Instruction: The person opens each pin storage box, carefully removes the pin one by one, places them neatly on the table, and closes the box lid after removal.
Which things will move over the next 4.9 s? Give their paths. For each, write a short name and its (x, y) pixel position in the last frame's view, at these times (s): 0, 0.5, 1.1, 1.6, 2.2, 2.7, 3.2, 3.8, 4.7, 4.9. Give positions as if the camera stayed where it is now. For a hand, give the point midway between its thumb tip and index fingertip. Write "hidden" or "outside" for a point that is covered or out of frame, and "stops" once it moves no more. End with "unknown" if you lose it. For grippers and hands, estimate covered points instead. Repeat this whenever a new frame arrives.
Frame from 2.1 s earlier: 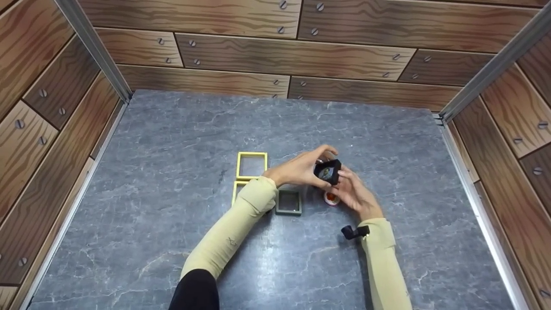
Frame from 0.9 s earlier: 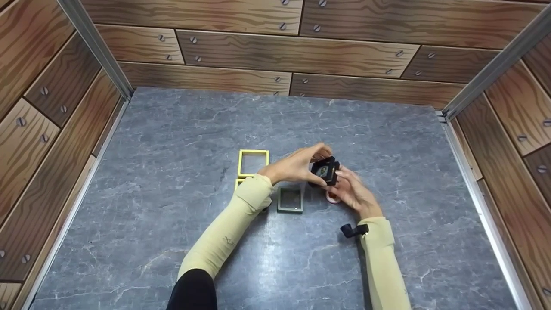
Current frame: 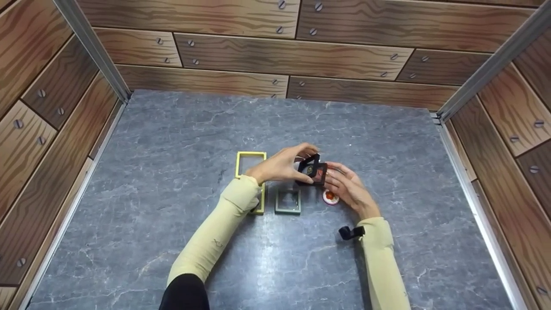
black square hinged pin box: (313, 171) (306, 170) (297, 167) (287, 166) (286, 167) (286, 167) (282, 168) (281, 167) (284, 167) (285, 168)
round blue pin with yellow figure: (309, 171) (304, 170) (298, 166) (287, 166) (286, 167) (286, 167) (286, 167) (289, 166) (293, 163) (297, 163)
left hand: (323, 171) (316, 169) (302, 161) (288, 163) stops
right hand: (334, 172) (326, 169) (317, 166) (306, 165) (306, 164) (305, 165) (293, 169) (290, 172) (298, 169) (302, 169)

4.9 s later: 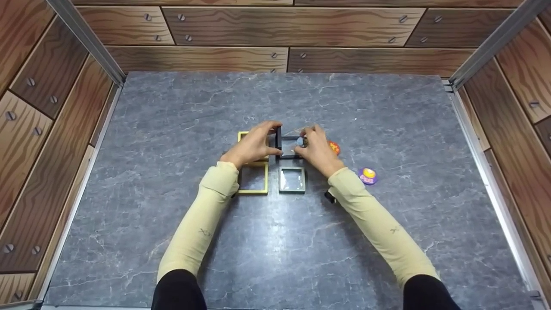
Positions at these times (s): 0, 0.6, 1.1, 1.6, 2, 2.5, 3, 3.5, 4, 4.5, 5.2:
round blue pin with yellow figure: (300, 141) (329, 141) (347, 142) (359, 145) stops
left hand: (291, 143) (290, 144) (290, 144) (290, 145) (291, 144) (291, 144) (290, 144) (291, 145) (294, 146) (298, 149) (301, 153)
right hand: (306, 147) (332, 148) (350, 148) (363, 151) (364, 151) (365, 150) (360, 137) (323, 136) (299, 131) (300, 137) (307, 142)

